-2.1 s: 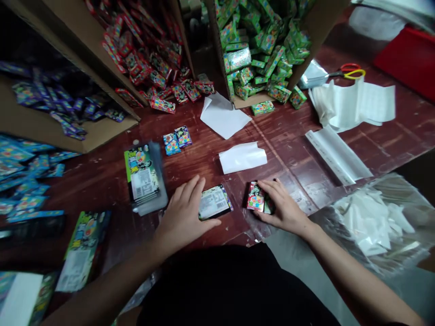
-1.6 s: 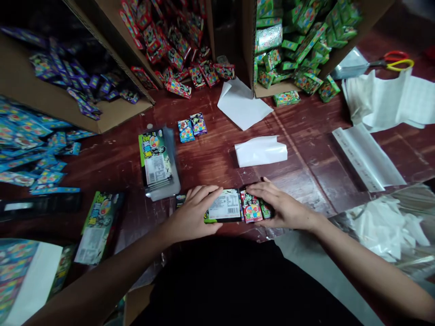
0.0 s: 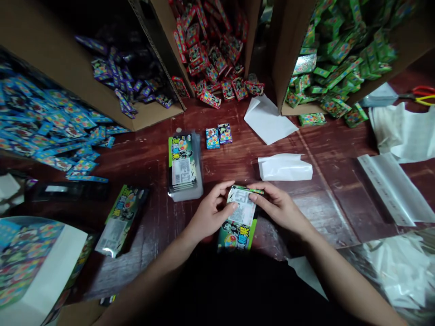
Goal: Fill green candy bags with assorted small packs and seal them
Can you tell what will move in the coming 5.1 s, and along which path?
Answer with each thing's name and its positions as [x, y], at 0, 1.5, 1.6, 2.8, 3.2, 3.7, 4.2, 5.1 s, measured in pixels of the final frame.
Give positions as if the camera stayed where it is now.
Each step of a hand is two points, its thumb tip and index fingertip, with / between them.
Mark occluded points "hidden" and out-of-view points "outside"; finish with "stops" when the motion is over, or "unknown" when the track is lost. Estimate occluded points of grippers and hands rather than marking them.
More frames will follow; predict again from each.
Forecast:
green candy bag: [238, 218] [230, 222] stops
white sticker sheet: [285, 168] [285, 168] [285, 168] [272, 164] [267, 190] [264, 182] [281, 175] [281, 175]
left hand: [236, 205]/[234, 185] [225, 190]/[227, 191] [225, 191]/[227, 192] [262, 162]/[258, 152] [266, 175]/[259, 164] [260, 167]/[256, 169] [255, 162]/[246, 146] [222, 196]/[222, 174]
right hand: [254, 198]/[249, 189] [240, 190]/[242, 192] [241, 191]/[243, 193] [281, 183]/[283, 157] [279, 176]/[278, 179] [287, 164]/[284, 157] [309, 158]/[326, 133] [232, 193]/[229, 162]

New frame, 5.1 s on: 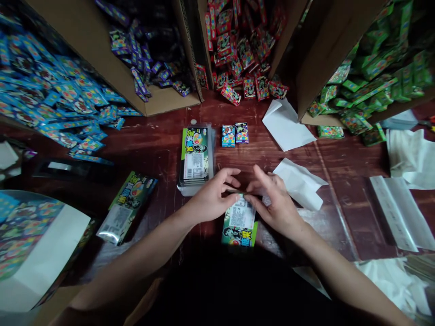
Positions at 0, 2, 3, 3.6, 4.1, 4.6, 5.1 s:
green candy bag: [240, 221] [241, 232] [238, 228] [241, 237] [199, 206] [112, 205] [112, 205]
green candy bag: [194, 154] [194, 154] [194, 154] [194, 154] [194, 154] [194, 159] [225, 202]
left hand: [239, 197]/[240, 174] [231, 198]/[230, 190] [239, 208]/[236, 201] [233, 213]/[238, 208] [201, 239]/[174, 199] [167, 190]/[160, 172] [227, 203]/[235, 187]
right hand: [250, 195]/[256, 165] [258, 208]/[275, 178] [264, 207]/[273, 172] [248, 212]/[243, 204] [195, 187]/[195, 181] [203, 204]/[194, 196] [235, 193]/[235, 177]

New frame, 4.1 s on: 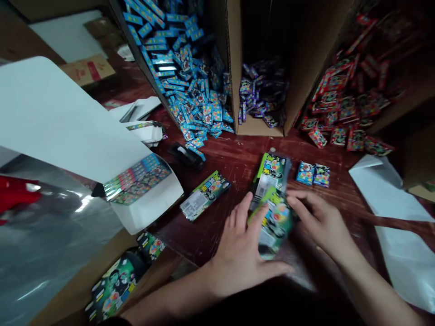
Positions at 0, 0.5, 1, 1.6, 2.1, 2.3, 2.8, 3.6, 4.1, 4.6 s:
green candy bag: [273, 222] [200, 186] stops
green candy bag: [271, 174] [272, 178] [295, 232] [306, 234] [312, 259] [310, 246] [322, 244] [299, 230] [266, 212] [273, 218]
small blue candy pack: [305, 173] [305, 173] [305, 173] [305, 173] [305, 173] [305, 173] [305, 173] [303, 172] [310, 215] [307, 231]
small purple candy pack: [322, 176] [322, 176] [322, 176] [322, 176] [322, 176] [322, 176] [322, 176] [323, 202] [324, 221] [326, 238]
left hand: [279, 253]/[267, 204] [258, 194]/[252, 178] [313, 234]/[322, 222] [320, 236]/[331, 228] [332, 279]/[332, 251] [332, 249]/[323, 238] [292, 209]/[280, 178] [292, 252]/[330, 250] [281, 229]/[284, 202] [279, 238]/[291, 210]
right hand: [287, 204]/[282, 198] [280, 222]/[272, 210] [323, 228]/[325, 212] [337, 233]/[348, 217] [350, 267]/[342, 262] [352, 244]/[348, 223] [337, 233]/[332, 227] [304, 175]/[306, 158] [310, 229]/[317, 205] [322, 259]/[324, 216]

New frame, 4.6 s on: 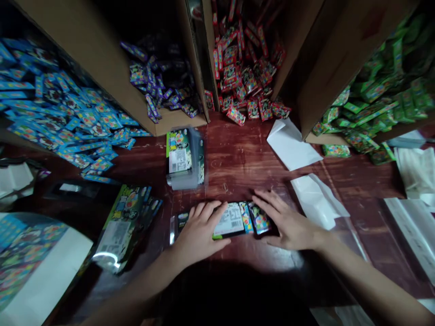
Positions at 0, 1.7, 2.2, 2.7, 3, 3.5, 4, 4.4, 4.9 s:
green candy bag: [214, 222] [224, 216] [224, 216] [224, 216] [224, 216] [224, 216] [224, 216] [224, 216] [222, 223]
small red candy pack: [236, 116] [263, 149] [313, 258] [300, 260] [343, 280] [316, 288] [302, 258] [302, 264] [268, 233]
small green candy pack: [336, 150] hidden [312, 251] [314, 258] [317, 252] [321, 255] [318, 261] [311, 268] [281, 242]
left hand: [224, 240]/[227, 206] [268, 153]/[265, 144] [297, 242]/[303, 229] [291, 272]/[302, 235] [291, 262]/[317, 251] [297, 284]/[320, 291] [292, 271]/[303, 237] [283, 273]/[312, 238] [232, 245]/[241, 209]

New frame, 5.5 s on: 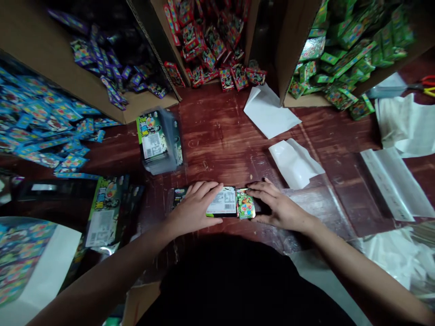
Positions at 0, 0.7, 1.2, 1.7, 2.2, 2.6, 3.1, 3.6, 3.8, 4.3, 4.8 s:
white sticker sheet: [296, 163] [296, 163] [296, 163] [296, 163] [296, 163] [296, 163] [305, 155] [261, 147] [251, 141] [244, 151] [257, 158]
green candy bag: [207, 202] [238, 199] [229, 204] [227, 193] [230, 206] [225, 214] stops
left hand: [220, 220]/[225, 186] [242, 192]/[224, 164] [214, 184]/[215, 183] [219, 174]/[222, 176] [217, 181]/[217, 187] [219, 194]/[220, 187] [238, 174]/[243, 153] [258, 152]/[248, 135] [257, 156]/[248, 138] [250, 153]/[256, 137] [264, 148]/[267, 142]
right hand: [256, 220]/[248, 194] [254, 181]/[251, 167] [241, 187]/[243, 174] [242, 184]/[239, 172] [228, 178]/[232, 185] [234, 186]/[234, 193] [299, 171]/[296, 163] [300, 143]/[299, 135] [256, 153]/[265, 141] [261, 153]/[259, 148] [279, 150]/[279, 150]

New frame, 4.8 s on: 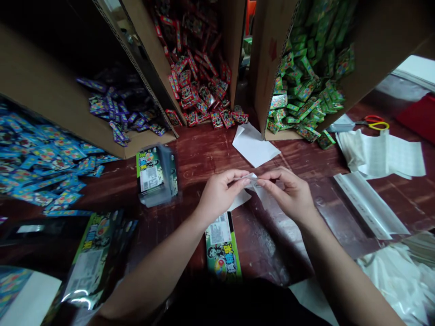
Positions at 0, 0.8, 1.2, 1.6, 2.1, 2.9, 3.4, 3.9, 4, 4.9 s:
white sticker sheet: [243, 190] [232, 189] stops
green candy bag: [222, 246] [222, 246] [222, 250] [223, 249] [221, 253] [231, 212] [233, 252] [226, 258] [226, 260] [229, 262]
left hand: [248, 181]/[251, 175] [211, 219]/[214, 212] [210, 220]/[216, 218] [211, 228]/[215, 223] [211, 229]/[213, 226] [200, 230]/[191, 208] [226, 246]/[221, 216] [209, 229]/[209, 221] [212, 231]/[212, 221] [222, 234]/[221, 230]
right hand: [260, 183]/[260, 183] [225, 207]/[216, 188] [232, 205]/[224, 184] [232, 208]/[223, 186] [220, 225]/[205, 196] [253, 207]/[275, 184] [241, 230]/[260, 200] [236, 231]/[255, 196] [235, 232]/[248, 197] [239, 239]/[240, 234]

